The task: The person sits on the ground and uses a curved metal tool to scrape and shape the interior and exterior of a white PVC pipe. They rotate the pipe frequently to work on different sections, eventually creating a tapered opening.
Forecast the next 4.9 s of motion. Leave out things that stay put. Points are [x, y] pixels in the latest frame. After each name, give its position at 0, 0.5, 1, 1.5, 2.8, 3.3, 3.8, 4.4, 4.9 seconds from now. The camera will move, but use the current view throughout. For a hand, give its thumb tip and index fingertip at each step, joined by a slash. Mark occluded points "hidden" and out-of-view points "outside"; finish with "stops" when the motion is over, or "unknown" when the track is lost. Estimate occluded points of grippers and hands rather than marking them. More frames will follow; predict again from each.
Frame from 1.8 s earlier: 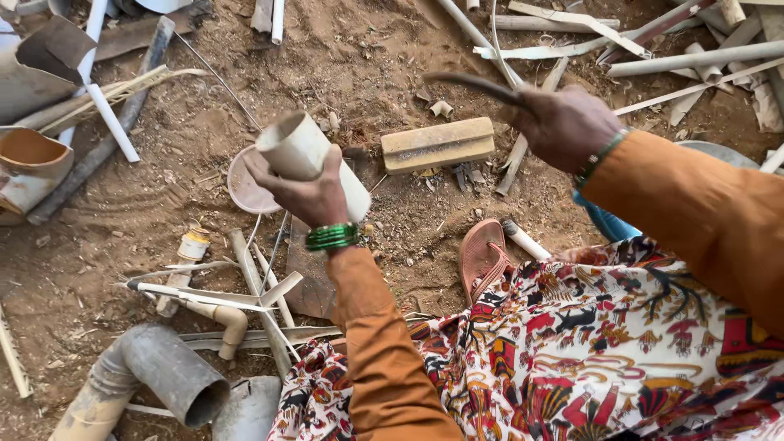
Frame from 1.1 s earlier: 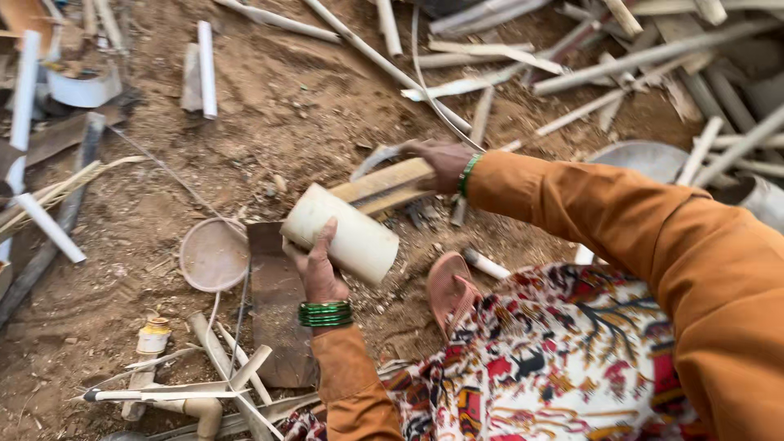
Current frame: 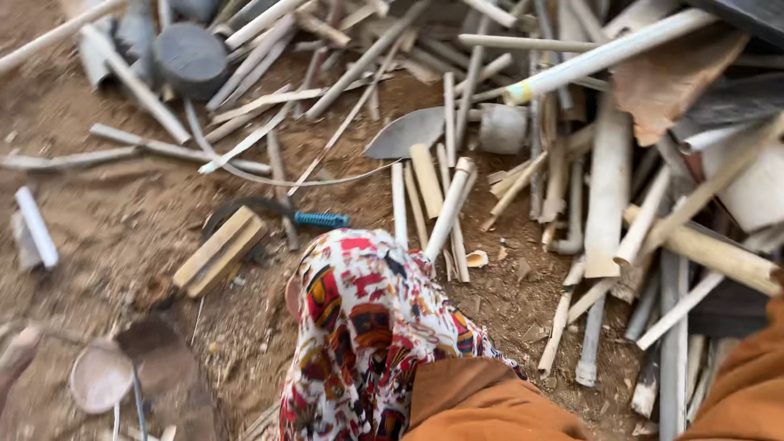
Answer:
sickle with blue handle: [276, 208] [276, 208] [293, 211] [295, 227] outside outside [223, 224] [286, 166] [283, 178]
broken dirty white PVC pipe: [58, 390] [58, 390] [58, 390] [58, 390] [58, 390] [58, 390] [58, 390] [58, 390] [79, 360]
left hand: [87, 368]/[24, 353] outside outside outside outside outside outside [41, 415]/outside [90, 393]/[83, 398]
right hand: [552, 17]/outside [385, 228]/[372, 212] [332, 259]/[323, 232] [326, 252]/[333, 249] outside outside [261, 241]/[247, 218] [320, 204]/[329, 205] [300, 207]/[306, 210]

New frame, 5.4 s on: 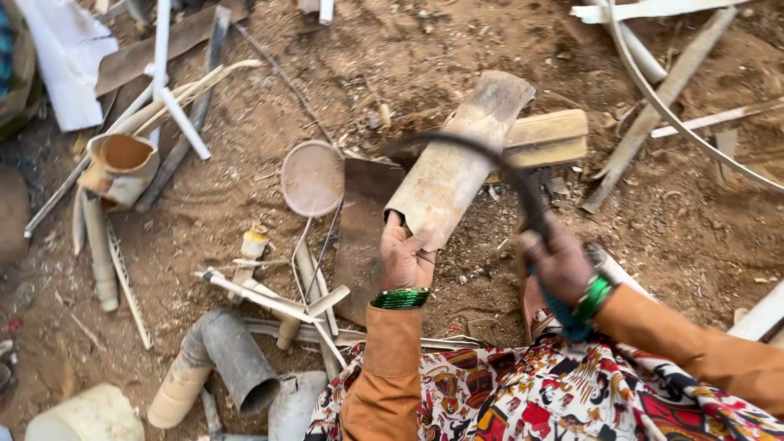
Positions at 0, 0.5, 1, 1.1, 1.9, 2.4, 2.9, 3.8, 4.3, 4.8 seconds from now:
sickle with blue handle: [524, 196] [510, 228] [522, 181] [516, 198] [502, 212] [492, 237] [515, 185] [486, 251] [511, 196] [530, 152]
broken dirty white PVC pipe: [456, 159] [491, 161] [490, 166] [491, 167] [490, 170] [488, 170] [489, 176] [481, 168] [465, 176] [467, 174]
left hand: [430, 224]/[415, 188] [467, 233]/[447, 189] [471, 235]/[448, 186] [472, 235]/[448, 186] [476, 240]/[450, 189] [477, 250]/[447, 196] [474, 251]/[449, 198] [460, 242]/[438, 197] [432, 248]/[424, 216] [436, 249]/[426, 212]
right hand: [523, 238]/[521, 234] [509, 262]/[517, 243] [515, 219]/[521, 215] [514, 233]/[518, 228] [508, 231]/[505, 228] [503, 244]/[503, 245] [525, 214]/[525, 205] [512, 256]/[511, 266] [520, 220]/[521, 209] [532, 192]/[533, 184]

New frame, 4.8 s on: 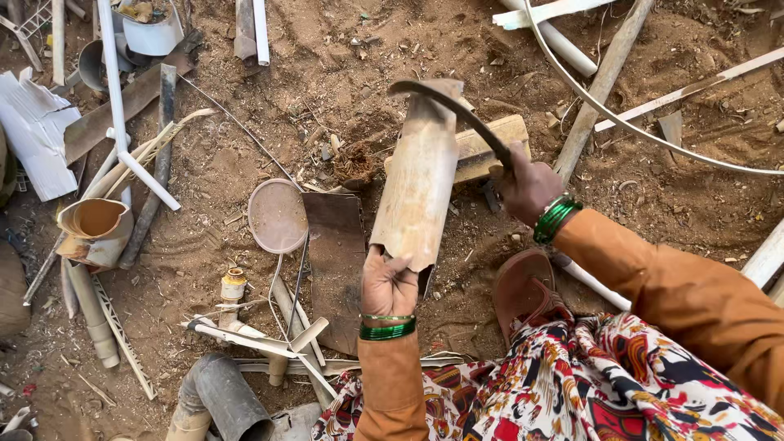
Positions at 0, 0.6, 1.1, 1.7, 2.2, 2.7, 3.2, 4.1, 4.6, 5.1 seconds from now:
sickle with blue handle: [488, 137] [476, 216] [483, 227] [484, 190] [494, 169] [506, 169] [500, 174] [510, 148] [543, 143] [489, 175]
left hand: [405, 259]/[391, 221] [392, 252]/[389, 227] [394, 247]/[388, 221] [412, 251]/[395, 213] [423, 257]/[400, 210] [422, 255]/[400, 215] [417, 253]/[396, 214] [426, 258]/[397, 213] [432, 257]/[400, 208] [444, 257]/[404, 212]
right hand: [498, 177]/[498, 169] [479, 241]/[483, 232] [488, 264]/[492, 226] [489, 240]/[506, 186] [488, 217]/[508, 166] [502, 217]/[524, 168] [495, 224]/[517, 173] [495, 198]/[519, 157] [533, 196]/[535, 180] [499, 207]/[498, 212]

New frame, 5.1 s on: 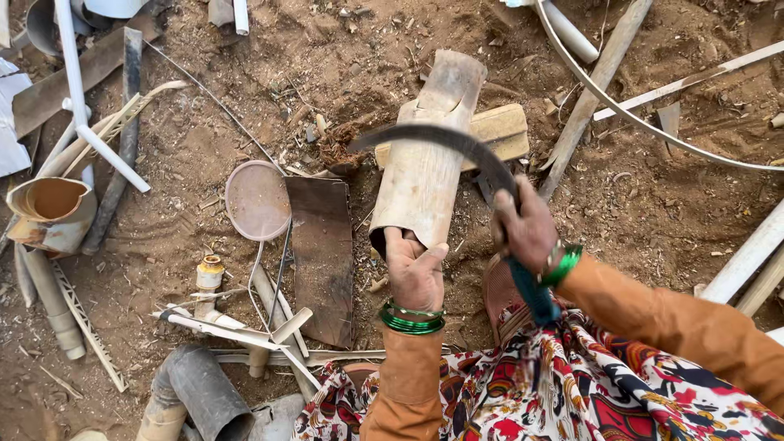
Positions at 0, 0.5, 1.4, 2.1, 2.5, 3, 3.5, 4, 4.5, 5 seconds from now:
sickle with blue handle: [490, 165] [477, 214] [478, 201] [480, 207] [481, 194] [469, 221] [461, 202] [474, 191] [479, 151] [481, 145]
broken dirty white PVC pipe: [426, 154] [429, 152] [429, 163] [423, 157] [421, 158] [403, 148] [393, 141] [400, 161] [409, 167] [422, 165]
left hand: [442, 248]/[401, 200] [445, 248]/[407, 197] [448, 256]/[411, 206] [425, 245]/[400, 204] [422, 243]/[397, 201] [428, 241]/[386, 188] [416, 213]/[380, 187] [392, 220]/[384, 201] [413, 228]/[396, 198] [432, 242]/[409, 209]
right hand: [499, 198]/[497, 204] [488, 239]/[487, 237] [484, 216]/[489, 215] [482, 234]/[487, 235] [481, 223]/[485, 223] [471, 236]/[475, 226] [466, 227]/[466, 218] [477, 209]/[479, 214] [482, 175]/[483, 178] [490, 176]/[487, 175]

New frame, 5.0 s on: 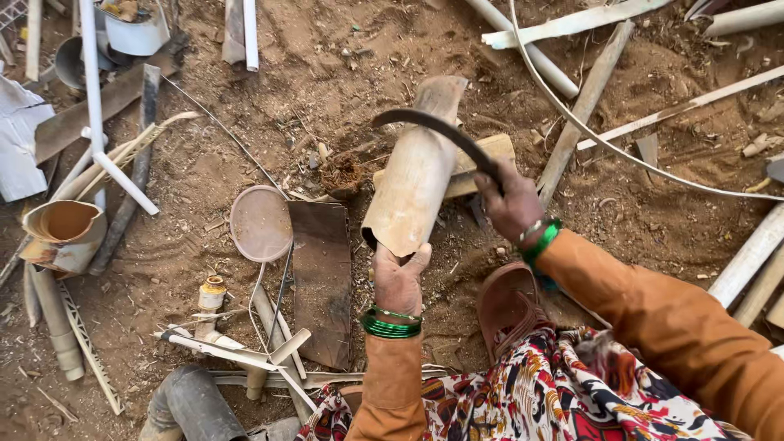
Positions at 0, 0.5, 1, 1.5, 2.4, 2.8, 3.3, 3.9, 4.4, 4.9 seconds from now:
sickle with blue handle: [472, 149] [452, 214] [445, 246] [455, 175] [438, 228] [433, 248] [461, 215] [443, 250] [563, 176] [523, 206]
broken dirty white PVC pipe: [414, 172] [416, 166] [405, 169] [397, 182] [411, 174] [406, 177] [406, 189] [405, 193] [355, 205] [374, 219]
left hand: [427, 247]/[403, 215] [423, 248]/[408, 215] [415, 255]/[400, 223] [397, 248]/[380, 214] [348, 236]/[351, 225] [376, 235]/[360, 224] [365, 240]/[359, 235] [368, 239]/[354, 228] [287, 221]/[277, 225] [341, 217]/[341, 257]
right hand: [482, 181]/[479, 179] [477, 224]/[460, 216] [477, 271]/[469, 239] [469, 183]/[460, 180] [467, 237]/[455, 234] [457, 252]/[455, 245] [482, 220]/[488, 222] [460, 247]/[479, 250] [582, 209]/[569, 241] [548, 241]/[536, 260]

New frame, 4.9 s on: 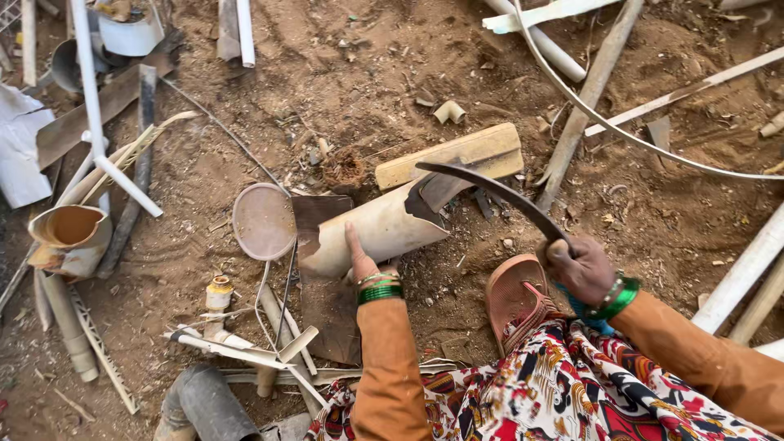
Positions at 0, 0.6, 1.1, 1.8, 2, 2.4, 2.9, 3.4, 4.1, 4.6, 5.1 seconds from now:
sickle with blue handle: [529, 211] [595, 168] [467, 237] [456, 297] [457, 297] [462, 317] [471, 330] [483, 327] [480, 279] [485, 290] [475, 311]
broken dirty white PVC pipe: [382, 227] [333, 242] [344, 220] [331, 222] [343, 215] [336, 216] hidden hidden hidden [399, 240] [371, 236]
left hand: [349, 225]/[351, 265] [371, 236]/[285, 220] [357, 244]/[296, 237] [298, 257]/[329, 216] [314, 240]/[353, 201] [302, 239]/[336, 207] unknown
right hand: [555, 245]/[544, 265] [641, 216]/[595, 234] [491, 260]/[499, 282] [492, 314]/[474, 284] [489, 302]/[475, 284] [493, 315]/[481, 300] [514, 343]/[491, 313] [528, 341]/[507, 307] [488, 298]/[483, 287] [494, 311]/[485, 296] [512, 324]/[494, 302]

